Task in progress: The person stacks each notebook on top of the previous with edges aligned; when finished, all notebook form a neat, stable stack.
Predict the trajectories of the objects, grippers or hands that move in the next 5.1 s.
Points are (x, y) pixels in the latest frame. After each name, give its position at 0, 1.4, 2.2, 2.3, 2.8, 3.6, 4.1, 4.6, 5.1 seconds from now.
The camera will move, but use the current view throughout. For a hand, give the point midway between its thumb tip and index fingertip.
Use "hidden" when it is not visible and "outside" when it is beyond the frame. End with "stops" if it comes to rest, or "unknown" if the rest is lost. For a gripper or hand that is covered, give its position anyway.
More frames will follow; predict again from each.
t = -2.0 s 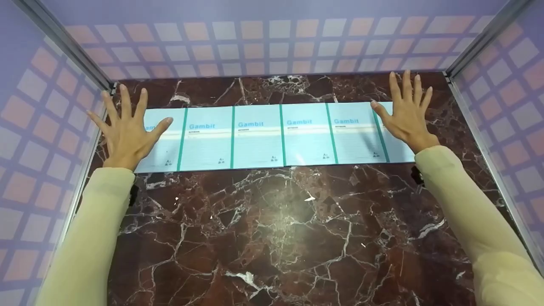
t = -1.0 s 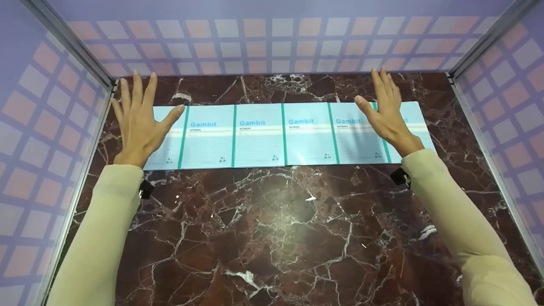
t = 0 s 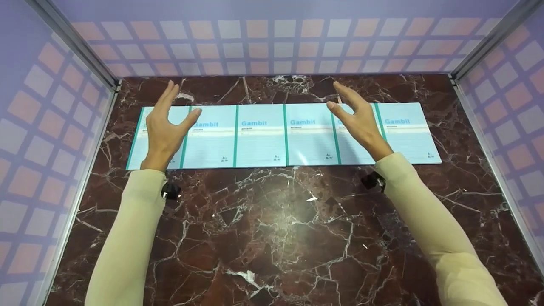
light blue Gambit notebook: (261, 135) (261, 135) (261, 135) (260, 135) (261, 134) (261, 137) (261, 141) (261, 145) (261, 148)
left hand: (186, 94) (227, 129) (240, 147) (240, 147) (240, 148) (240, 150) (240, 154) (240, 158) (241, 161)
right hand: (329, 91) (282, 133) (276, 145) (275, 146) (275, 148) (275, 151) (276, 155) (276, 158) (276, 162)

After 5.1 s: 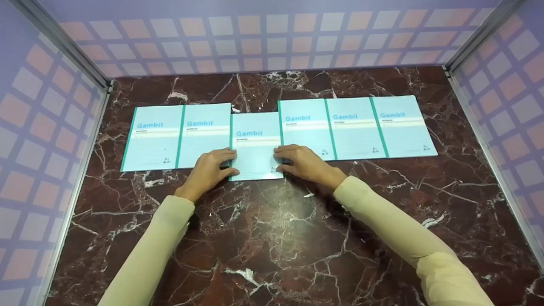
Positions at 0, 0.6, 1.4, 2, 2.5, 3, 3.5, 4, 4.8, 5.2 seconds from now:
light blue Gambit notebook: (256, 145) (256, 146) (256, 146) (256, 146) (256, 145) (257, 144) (257, 142) (255, 141) (263, 131) (275, 128)
left hand: (236, 159) (235, 161) (228, 170) (230, 173) (227, 167) (231, 164) (230, 161) (229, 163) (235, 158) (247, 154)
right hand: (272, 159) (274, 159) (281, 168) (280, 172) (280, 172) (281, 165) (281, 157) (277, 158) (286, 150) (298, 148)

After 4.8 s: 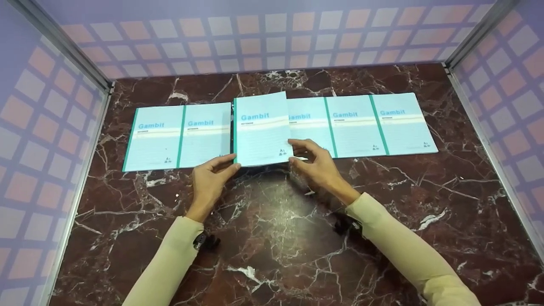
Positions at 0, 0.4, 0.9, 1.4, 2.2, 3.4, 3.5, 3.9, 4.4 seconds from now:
light blue Gambit notebook: (263, 129) (275, 127) (292, 124) (303, 125) (305, 128) (305, 126) (305, 126) (304, 127) (299, 128)
light blue Gambit notebook: (309, 128) (309, 128) (309, 128) hidden hidden hidden hidden (310, 158) (303, 160)
left hand: (236, 157) (248, 153) (266, 150) (279, 150) (281, 148) (281, 147) (281, 146) (282, 145) (275, 147)
right hand: (286, 148) (298, 146) (316, 144) (326, 143) (328, 144) (326, 148) (326, 148) (326, 149) (320, 151)

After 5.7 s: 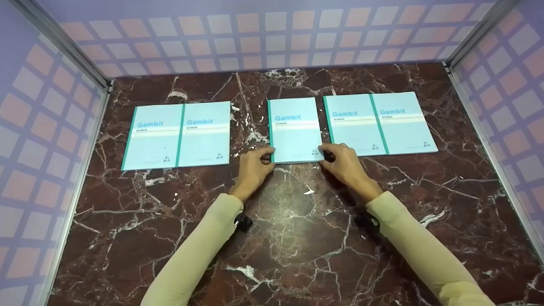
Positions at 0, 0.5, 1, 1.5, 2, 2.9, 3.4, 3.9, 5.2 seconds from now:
light blue Gambit notebook: (294, 129) (294, 129) (290, 129) (281, 127) stops
left hand: (270, 153) (271, 153) (265, 153) (257, 151) (255, 152) (214, 143) (194, 145) (184, 148) (185, 153)
right hand: (318, 151) (318, 151) (312, 151) (304, 149) (302, 149) (263, 142) (240, 145) (222, 147) (226, 159)

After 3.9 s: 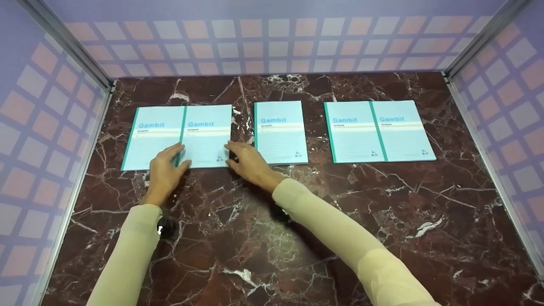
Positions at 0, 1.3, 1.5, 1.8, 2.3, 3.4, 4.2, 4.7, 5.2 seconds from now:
light blue Gambit notebook: (205, 136) (209, 141) (209, 141) (209, 141) (207, 139) (208, 136) (215, 132) (231, 125) (248, 123)
left hand: (185, 150) (185, 155) (184, 156) (183, 156) (178, 151) (179, 146) (187, 147) (203, 144) (223, 143)
right hand: (223, 150) (226, 162) (226, 157) (227, 159) (227, 159) (230, 150) (239, 144) (255, 138) (273, 138)

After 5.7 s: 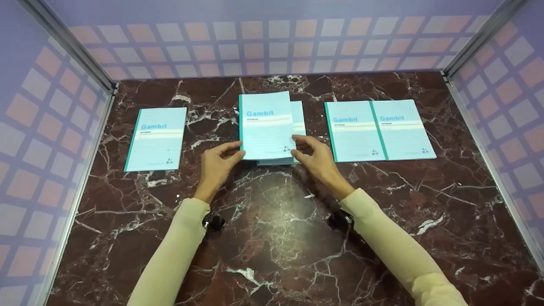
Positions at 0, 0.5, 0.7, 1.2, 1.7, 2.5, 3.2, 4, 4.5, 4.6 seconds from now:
light blue Gambit notebook: (266, 125) (276, 128) (278, 128) stops
left hand: (241, 144) (252, 146) (254, 146) (257, 147) (256, 148) (259, 154) (258, 155) (258, 156) (257, 152) (257, 148)
right hand: (289, 141) (298, 143) (300, 143) (302, 146) (301, 148) stops

